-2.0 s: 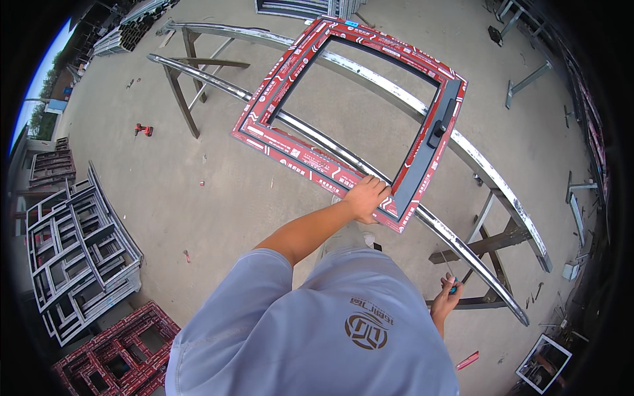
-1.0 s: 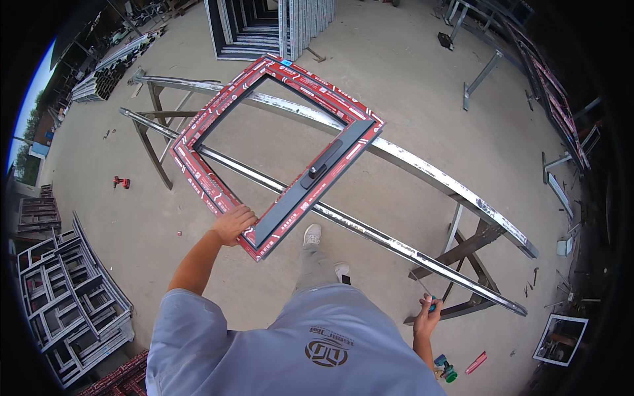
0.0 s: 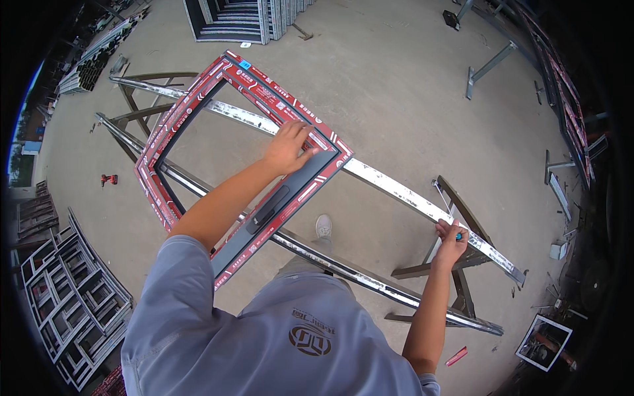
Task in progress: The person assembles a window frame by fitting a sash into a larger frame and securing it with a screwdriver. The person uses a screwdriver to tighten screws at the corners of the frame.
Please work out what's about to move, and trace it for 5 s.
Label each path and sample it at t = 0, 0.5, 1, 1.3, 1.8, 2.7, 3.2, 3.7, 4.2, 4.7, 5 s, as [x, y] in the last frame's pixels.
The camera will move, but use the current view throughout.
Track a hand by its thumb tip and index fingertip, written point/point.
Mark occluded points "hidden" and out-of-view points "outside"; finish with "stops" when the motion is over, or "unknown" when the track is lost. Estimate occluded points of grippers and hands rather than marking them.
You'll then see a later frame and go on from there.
red-taped outer window frame: [241, 163] [258, 160] [252, 156] [242, 152] [230, 163] [253, 183] stops
red-taped window sash with black handle: [241, 161] [253, 163] [249, 158] [239, 152] [231, 158] [249, 168] [172, 139] [156, 146] [218, 160] [157, 124] [156, 123]
teal-handled screwdriver: [456, 234] [431, 195] [431, 195] [429, 190] [434, 220] [415, 262] [408, 271] [411, 286] [419, 293] [417, 270] [425, 267]
left hand: [316, 151]/[312, 129] [336, 145]/[334, 144] [335, 145]/[335, 143] [322, 140]/[322, 128] [244, 251]/[221, 233] [277, 254]/[249, 248] [115, 219]/[138, 224] [83, 207]/[115, 212] [185, 246]/[187, 238] [87, 210]/[119, 221] [94, 214]/[123, 219]
right hand: [457, 221]/[453, 229] [430, 191]/[431, 199] [431, 190]/[432, 198] [431, 185]/[433, 193] [430, 216]/[435, 219] [411, 267]/[414, 270] [403, 273]/[405, 276] [406, 286]/[406, 290] [413, 295]/[413, 300] [412, 274]/[411, 279] [420, 271]/[418, 276]

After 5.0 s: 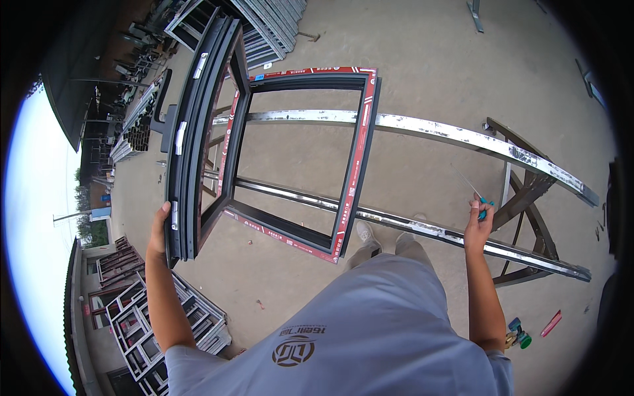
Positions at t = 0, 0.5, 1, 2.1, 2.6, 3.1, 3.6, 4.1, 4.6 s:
red-taped outer window frame: [297, 160] [297, 160] [297, 160] [299, 157] [303, 173] [303, 173] [295, 165] [313, 174] [305, 164]
red-taped window sash with black handle: [205, 141] [287, 153] [302, 157] [298, 155] [299, 173] [299, 173] [290, 166] [309, 173] [300, 164]
teal-handled screwdriver: [479, 198] [481, 197] [495, 208] [454, 205] [332, 253] [326, 271] [353, 199] [322, 203] [320, 201]
left hand: [167, 201]/[191, 206] [327, 217]/[306, 215] [368, 193]/[329, 165] [351, 243]/[327, 220] [323, 274]/[300, 251] [310, 280]/[312, 275] [320, 262]/[307, 223] [322, 249]/[324, 225] [324, 250]/[324, 227]
right hand: [475, 203]/[476, 210] [481, 205]/[484, 212] [494, 217]/[495, 222] [462, 198]/[453, 202] [336, 251]/[342, 248] [323, 275]/[328, 266] [354, 204]/[358, 200] [328, 202]/[325, 195] [326, 199]/[323, 193]

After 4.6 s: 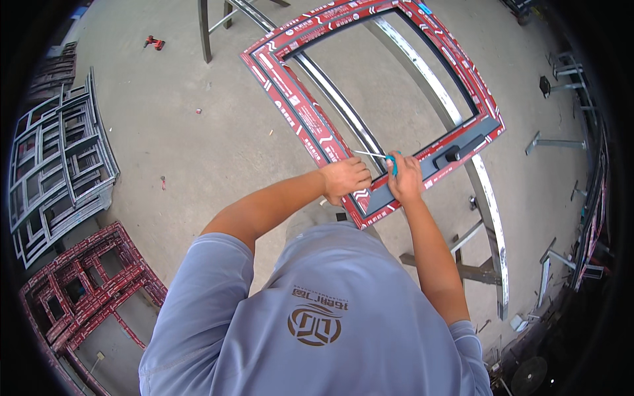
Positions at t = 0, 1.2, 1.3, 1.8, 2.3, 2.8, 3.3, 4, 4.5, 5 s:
red-taped outer window frame: [374, 104] [381, 96] [381, 97] [382, 102] [385, 93] [376, 92] stops
red-taped window sash with black handle: [376, 101] [382, 92] [381, 92] [375, 91] [381, 81] [365, 71] [358, 60] [373, 87] [389, 82] [407, 34]
teal-handled screwdriver: [381, 157] [385, 156] [389, 156] [382, 167] [355, 124] [359, 138] [351, 173] [366, 242] [369, 305] [384, 281]
left hand: [341, 201]/[366, 184] [329, 196]/[344, 166] [322, 185]/[333, 155] [255, 97]/[250, 70] [267, 67]/[270, 63] [261, 58]/[268, 63] [268, 79]/[280, 69] [359, 189]/[350, 164] [379, 167]/[353, 152] outside/[318, 58]
right hand: [391, 162]/[393, 154] [396, 162]/[398, 155] [398, 162]/[401, 156] [378, 173]/[389, 171] [351, 125]/[360, 125] [353, 139]/[365, 146] [343, 175]/[355, 182] [361, 251]/[379, 250] [353, 311]/[375, 306] [378, 287]/[391, 276]

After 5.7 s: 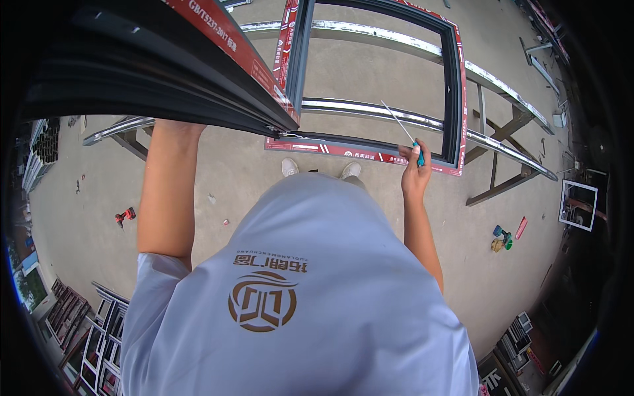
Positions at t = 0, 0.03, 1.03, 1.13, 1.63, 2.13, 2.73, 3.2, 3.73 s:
red-taped window sash with black handle: [178, 59] [182, 59] [229, 47] [229, 37] [239, 16] [242, 33] [228, 56] [225, 66] [218, 18]
teal-handled screwdriver: [409, 137] [406, 135] [377, 140] [377, 140] [376, 141] [427, 168] [378, 257] [372, 255] [393, 218]
left hand: [164, 52]/[209, 48] [160, 56]/[208, 48] [63, 108]/[103, 37] [62, 109]/[104, 37] [62, 108]/[113, 34] [82, 79]/[144, 5] [131, 22]/outside [165, 19]/outside [144, 43]/[187, 13]
right hand: [416, 147]/[415, 140] [413, 146]/[413, 139] [378, 144]/[379, 134] [377, 145]/[378, 135] [377, 147]/[378, 135] [433, 179]/[424, 171] [380, 263]/[375, 258] [373, 258]/[375, 253] [399, 229]/[397, 218]

